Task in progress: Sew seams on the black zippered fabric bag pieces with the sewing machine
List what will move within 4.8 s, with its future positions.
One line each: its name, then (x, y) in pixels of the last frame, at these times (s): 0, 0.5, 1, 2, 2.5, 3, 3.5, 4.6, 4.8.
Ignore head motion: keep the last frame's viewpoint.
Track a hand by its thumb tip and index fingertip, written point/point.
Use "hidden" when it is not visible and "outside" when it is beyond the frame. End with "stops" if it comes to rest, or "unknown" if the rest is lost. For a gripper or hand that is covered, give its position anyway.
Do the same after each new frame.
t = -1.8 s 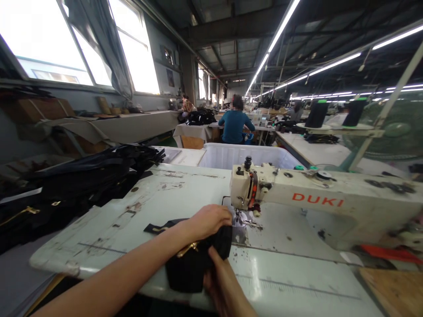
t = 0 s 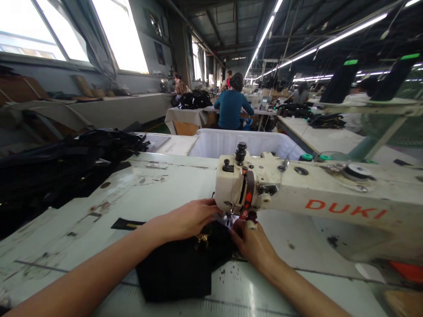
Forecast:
black fabric bag piece with gold zipper: (183, 258) (176, 247) (175, 242) (180, 232) (176, 229) (177, 234) stops
left hand: (218, 221)/(227, 225) (216, 253)/(232, 247) (216, 250)/(229, 245) (216, 241)/(230, 237) (222, 236)/(229, 231) (220, 247)/(217, 251) (214, 239)/(218, 242) (221, 240)/(227, 243) (222, 242)/(225, 246)
right hand: (234, 229)/(232, 235) (235, 227)/(236, 231) (245, 250)/(227, 239) (238, 241)/(230, 227) unknown

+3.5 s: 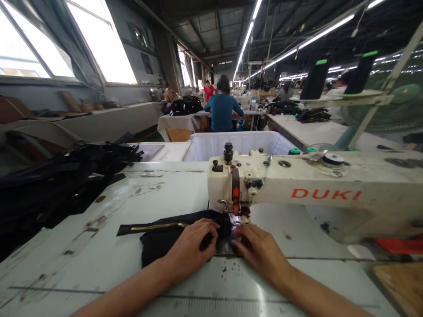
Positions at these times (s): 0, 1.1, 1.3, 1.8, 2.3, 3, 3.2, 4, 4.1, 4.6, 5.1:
black fabric bag piece with gold zipper: (177, 237) (177, 236) (177, 237) (177, 239) (178, 230) (180, 224) (180, 220) (178, 221) (173, 219) (186, 228) (177, 235)
left hand: (213, 239)/(217, 242) (220, 239)/(226, 242) (220, 241)/(224, 245) (223, 249)/(227, 248) (222, 241)/(225, 241) (221, 232)/(225, 233) (221, 226)/(225, 228) (193, 239)/(208, 217) (184, 243)/(199, 218) (177, 221)/(164, 219) (189, 242)/(188, 246)
right hand: (237, 240)/(234, 235) (239, 239)/(228, 233) (238, 245)/(227, 239) (241, 250)/(228, 240) (232, 241)/(227, 232) (232, 237)/(228, 226) (232, 236)/(230, 226) (233, 241)/(230, 235) (233, 240)/(230, 235) (235, 255)/(236, 259) (225, 262)/(216, 249)

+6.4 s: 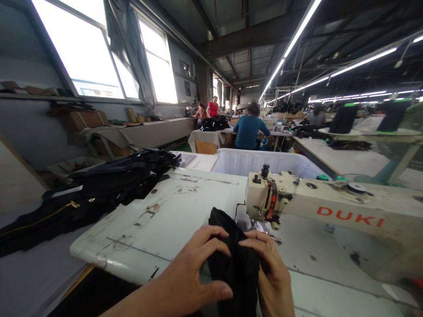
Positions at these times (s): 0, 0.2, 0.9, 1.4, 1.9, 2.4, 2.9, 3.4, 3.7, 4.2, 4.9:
black fabric bag piece with gold zipper: (235, 262) (235, 261) (228, 257) (230, 254) (233, 260) (225, 252) (231, 259) (230, 253) (228, 253) (227, 257) (228, 257)
left hand: (232, 287)/(229, 258) (233, 270)/(222, 281) (226, 256)/(232, 261) (223, 264)/(230, 248) (214, 239)/(223, 246) (225, 253)/(225, 249) (218, 234)/(218, 253) (218, 258)/(220, 229) (214, 251)/(221, 238) (208, 240)/(214, 249) (208, 242)/(216, 250)
right hand: (250, 254)/(244, 248) (249, 252)/(245, 247) (236, 277)/(242, 277) (243, 266)/(253, 272) (240, 265)/(251, 267) (244, 251)/(254, 264) (243, 259)/(254, 269) (229, 255)/(245, 277) (227, 255)/(239, 276) (228, 270)/(239, 269) (227, 269)/(239, 278)

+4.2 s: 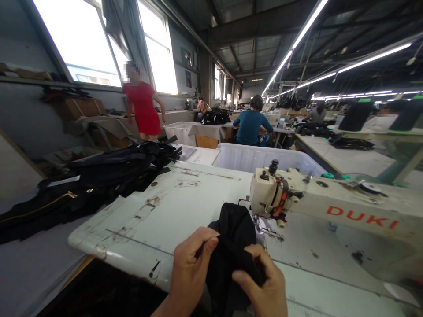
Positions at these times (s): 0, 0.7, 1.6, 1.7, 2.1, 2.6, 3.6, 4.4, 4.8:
black fabric bag piece with gold zipper: (233, 255) (234, 255) (214, 249) (218, 252) (227, 246) (226, 249) (224, 243) (220, 229) (222, 228)
left hand: (214, 237)/(219, 247) (214, 240)/(221, 248) (249, 228)/(243, 234) (253, 229)/(248, 236) (256, 227)/(251, 233) (256, 229)/(253, 235) unknown
right hand: (234, 268)/(245, 268) (232, 267)/(245, 277) (229, 245)/(216, 246) (234, 246)/(226, 251) (250, 242)/(258, 256) (253, 239)/(263, 251) (261, 242)/(252, 234) (261, 245)/(252, 234) (264, 239)/(258, 233)

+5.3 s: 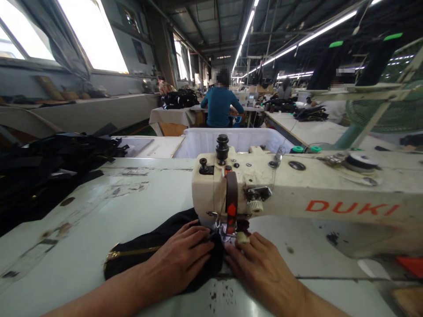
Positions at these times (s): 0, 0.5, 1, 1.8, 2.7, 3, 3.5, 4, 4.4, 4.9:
black fabric bag piece with gold zipper: (164, 249) (168, 245) (168, 243) (176, 250) (168, 236) (166, 239) stops
left hand: (209, 254)/(218, 248) (209, 245)/(215, 247) (209, 243)/(213, 248) unknown
right hand: (231, 257)/(224, 247) (227, 258)/(220, 237) (225, 259)/(220, 235) (238, 251)/(231, 248) (236, 256)/(226, 248) (234, 251)/(228, 244) (222, 243)/(219, 236) (219, 243)/(217, 240) (220, 244)/(219, 246) (231, 252)/(219, 242)

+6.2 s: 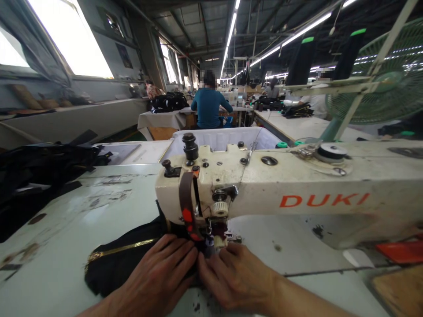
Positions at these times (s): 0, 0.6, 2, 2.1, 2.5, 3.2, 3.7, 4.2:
black fabric bag piece with gold zipper: (137, 257) (144, 256) (145, 244) (145, 244) (144, 244) (146, 241) (147, 238) (151, 232)
left hand: (197, 270)/(201, 258) (200, 279)/(204, 258) (197, 253)/(203, 249) (197, 254)/(203, 250) (192, 255)/(202, 250) (196, 249)/(201, 248) (197, 250)/(199, 253) (198, 239)/(202, 237)
right hand: (212, 271)/(199, 258) (221, 270)/(205, 261) (213, 256)/(208, 244) (211, 261)/(206, 247) (221, 251)/(212, 248) (217, 250)/(209, 247) (207, 257)/(203, 247) (215, 253)/(210, 247)

